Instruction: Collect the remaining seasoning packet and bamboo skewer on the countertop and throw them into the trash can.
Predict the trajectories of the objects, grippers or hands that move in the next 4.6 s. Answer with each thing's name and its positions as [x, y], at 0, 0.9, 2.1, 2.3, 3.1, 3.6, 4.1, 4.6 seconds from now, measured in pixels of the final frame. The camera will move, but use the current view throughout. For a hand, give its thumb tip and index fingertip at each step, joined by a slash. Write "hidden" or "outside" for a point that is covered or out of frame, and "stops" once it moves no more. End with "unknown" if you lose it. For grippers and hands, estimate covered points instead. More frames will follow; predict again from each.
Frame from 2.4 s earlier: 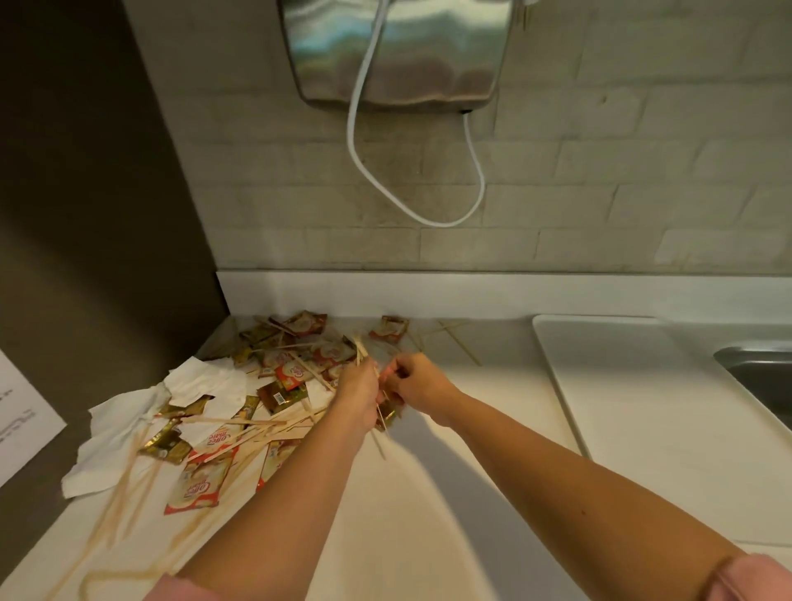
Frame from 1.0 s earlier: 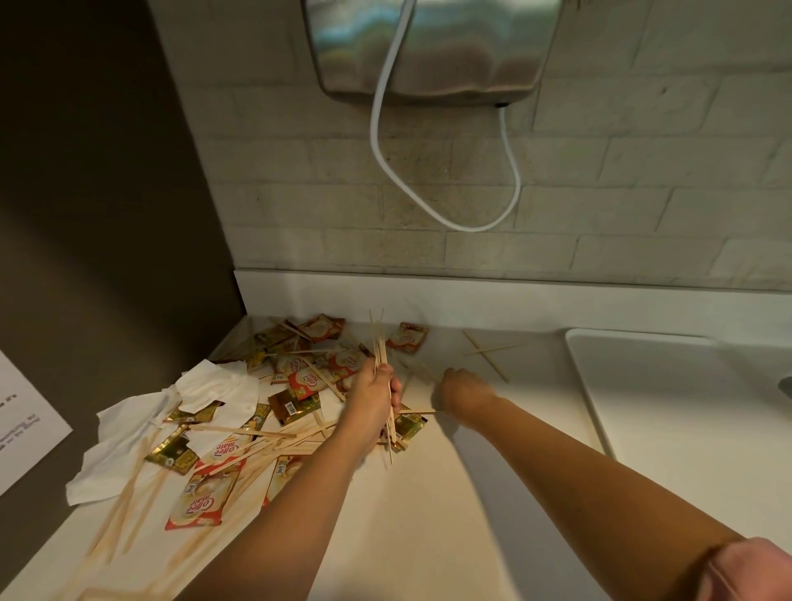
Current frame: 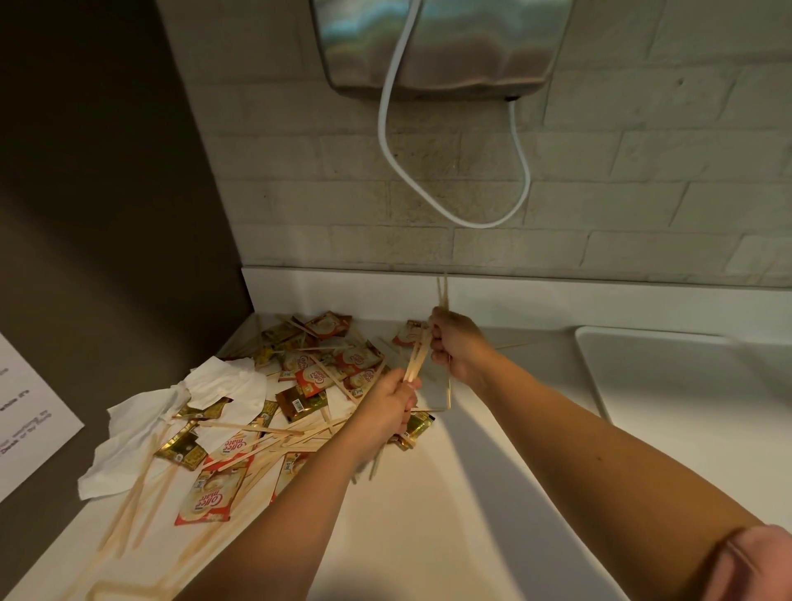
bundle of bamboo skewers: [402, 394] [397, 370] [367, 366] [367, 367] [347, 370] [358, 369] [349, 368] [345, 374]
small bunch of bamboo skewers: [493, 353] [493, 353] [479, 355] [470, 360] [415, 353] [418, 366] [408, 370] [415, 375]
left hand: [410, 380]/[422, 388] [400, 350]/[405, 346] [370, 358]/[381, 359] [368, 358]/[381, 358] [350, 359]/[362, 357] [360, 361]/[372, 361] [351, 360]/[363, 359] [347, 363]/[361, 362]
right hand: [435, 310]/[426, 323] [405, 341]/[389, 344] [494, 350]/[491, 347] [485, 363]/[485, 351] [422, 360]/[422, 356] [417, 389]/[412, 363] [413, 382]/[408, 383] [417, 383]/[415, 382]

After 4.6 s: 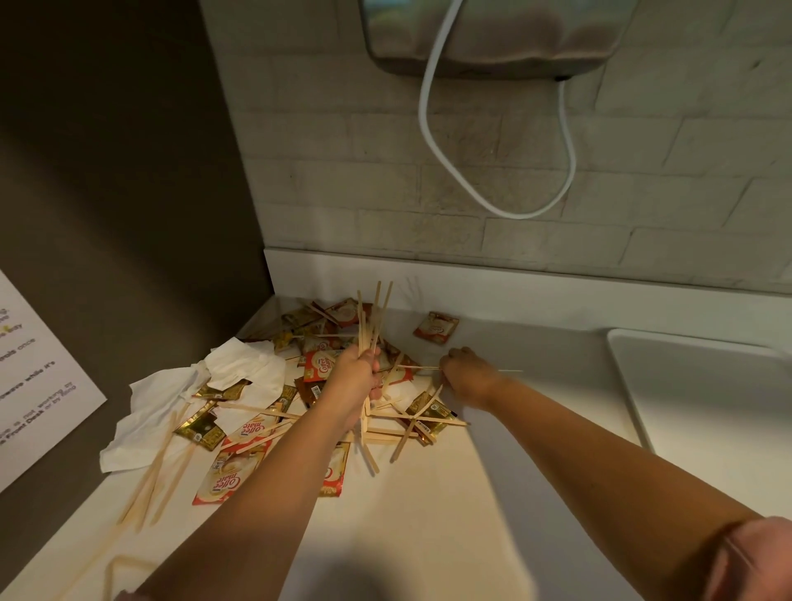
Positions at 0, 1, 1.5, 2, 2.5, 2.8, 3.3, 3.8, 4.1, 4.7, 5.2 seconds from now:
bundle of bamboo skewers: [366, 363] [356, 368] [349, 373] [389, 383] [499, 475] [623, 597] outside outside outside outside outside
small bunch of bamboo skewers: [439, 369] [428, 371] [437, 369] [436, 388] [551, 549] outside hidden hidden outside outside outside
left hand: [369, 352]/[384, 353] [357, 357]/[371, 355] [350, 364]/[363, 365] [386, 384]/[399, 392] [496, 496]/[522, 522] outside unknown
right hand: [440, 377]/[437, 376] [419, 386]/[416, 385] [446, 387]/[439, 376] [414, 362]/[412, 395] [520, 481]/[506, 522] outside unknown

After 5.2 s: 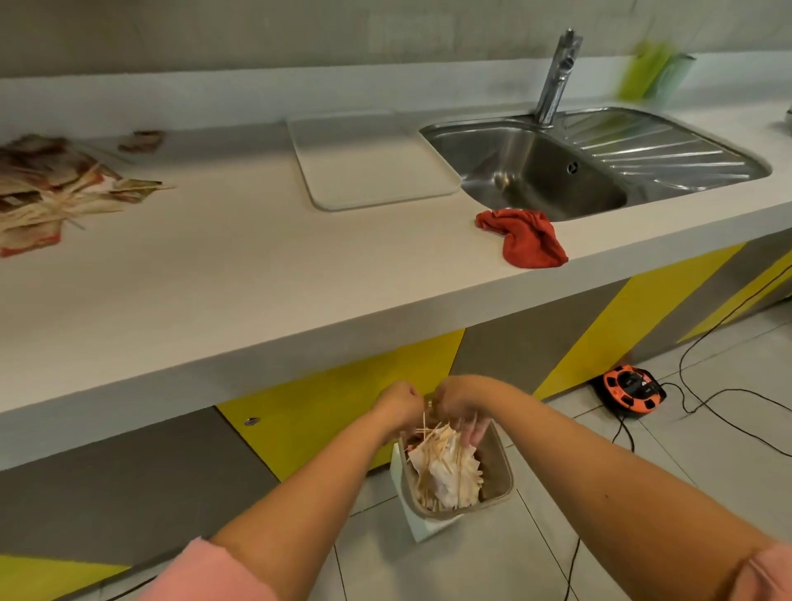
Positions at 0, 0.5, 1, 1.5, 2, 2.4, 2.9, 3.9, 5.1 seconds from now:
stack of red and gold seasoning packets: outside outside outside outside outside outside outside [33, 150] [113, 158]
left hand: [417, 403]/[424, 408] [314, 321]/[311, 333] [93, 265]/[93, 274] outside outside outside outside [6, 147]/outside [60, 194]/[44, 163]
right hand: [437, 417]/[443, 421] [307, 328]/[320, 323] [122, 279]/[136, 277] [34, 251]/[45, 252] outside outside/[20, 236] [17, 274]/[1, 236] [35, 128]/[19, 125] [98, 148]/[93, 145]

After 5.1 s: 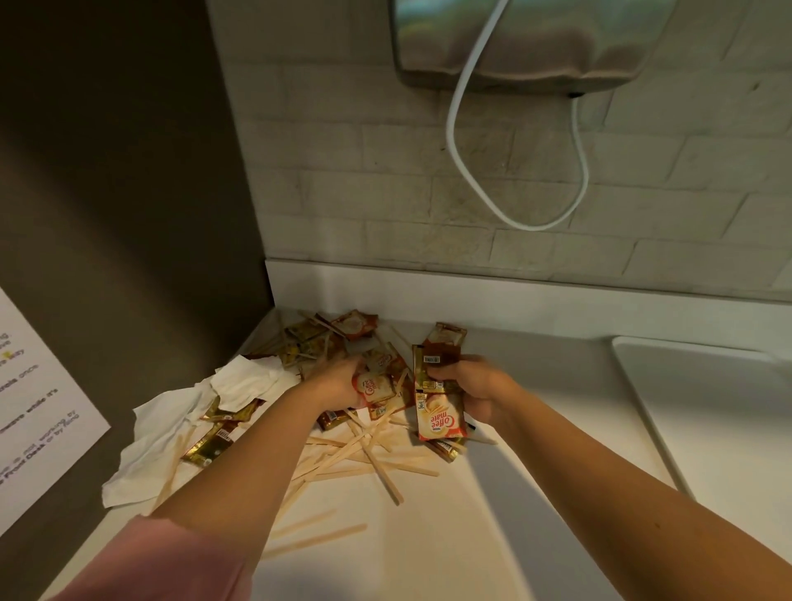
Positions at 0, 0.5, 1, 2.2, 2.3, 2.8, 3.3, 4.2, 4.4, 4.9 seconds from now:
stack of red and gold seasoning packets: [438, 393] [439, 370] [434, 366] [448, 351] [447, 346] [452, 377] [504, 441] outside outside outside
left hand: [366, 403]/[360, 355] [380, 348]/[369, 330] [406, 320]/[413, 339] [396, 293]/[388, 284] [401, 292]/[396, 273] [436, 335]/[404, 300] [487, 436]/[486, 392] outside unknown
right hand: [428, 378]/[421, 368] [437, 347]/[430, 340] [430, 346]/[427, 336] [445, 332]/[445, 315] [445, 326]/[444, 310] [452, 347]/[449, 334] [500, 420]/[490, 412] outside unknown

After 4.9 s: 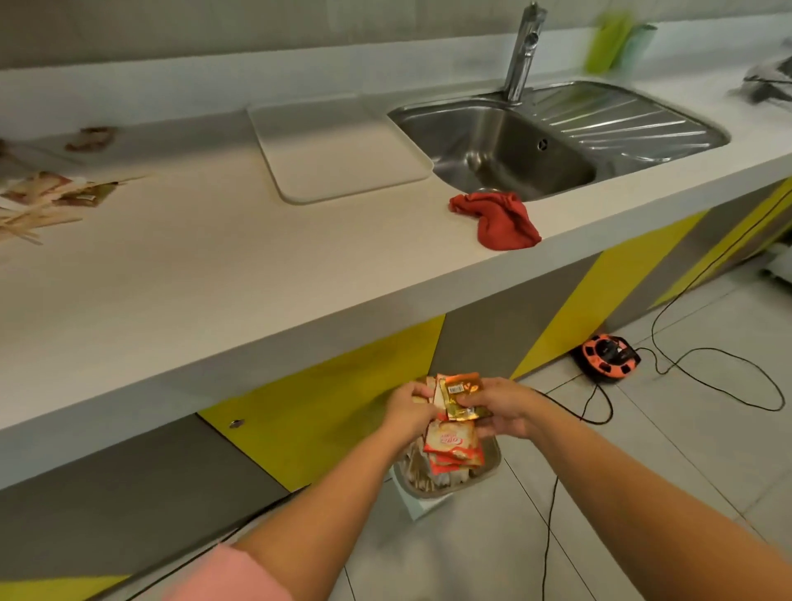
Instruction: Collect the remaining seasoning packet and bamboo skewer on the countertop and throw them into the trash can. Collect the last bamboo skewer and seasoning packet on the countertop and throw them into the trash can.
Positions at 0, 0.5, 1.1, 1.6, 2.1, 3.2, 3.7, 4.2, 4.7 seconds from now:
stack of red and gold seasoning packets: [453, 424] [444, 449] [444, 449] [444, 449] hidden hidden hidden hidden hidden
left hand: [440, 417]/[434, 396] [425, 429]/[420, 402] [415, 412]/[417, 402] [324, 387]/[326, 388] [43, 328]/[76, 312] outside outside outside outside
right hand: [455, 404]/[448, 396] [459, 409]/[463, 402] [438, 393]/[434, 397] [310, 385]/[326, 375] [85, 320]/[89, 309] outside outside outside outside

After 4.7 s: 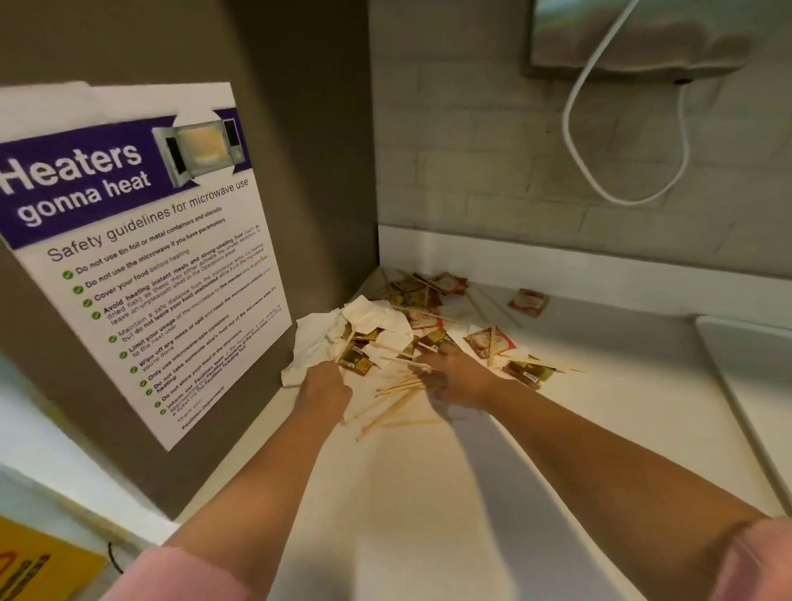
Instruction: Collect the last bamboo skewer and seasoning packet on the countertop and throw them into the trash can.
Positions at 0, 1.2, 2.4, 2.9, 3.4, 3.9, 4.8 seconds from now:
handful of bamboo skewers: [337, 359] [337, 338] [359, 322] [310, 316] [307, 310] [323, 306] [330, 311]
long white paper napkin: [312, 344] [312, 344] [312, 344] [330, 346] [326, 334] [392, 299] [390, 285]
crumpled white paper napkin: [379, 322] [379, 322] [379, 322] [379, 322] [379, 322] [379, 322] [365, 299]
left hand: [339, 386]/[330, 379] [318, 351]/[318, 357] [369, 321]/[376, 331] [312, 299]/[321, 319] [309, 297]/[318, 316] [326, 296]/[336, 313] [331, 296]/[343, 314]
right hand: [433, 381]/[413, 361] [412, 325]/[417, 333] [374, 368]/[360, 367] [322, 368]/[322, 319] [320, 337]/[317, 336] [377, 307]/[406, 301] [384, 286]/[382, 278]

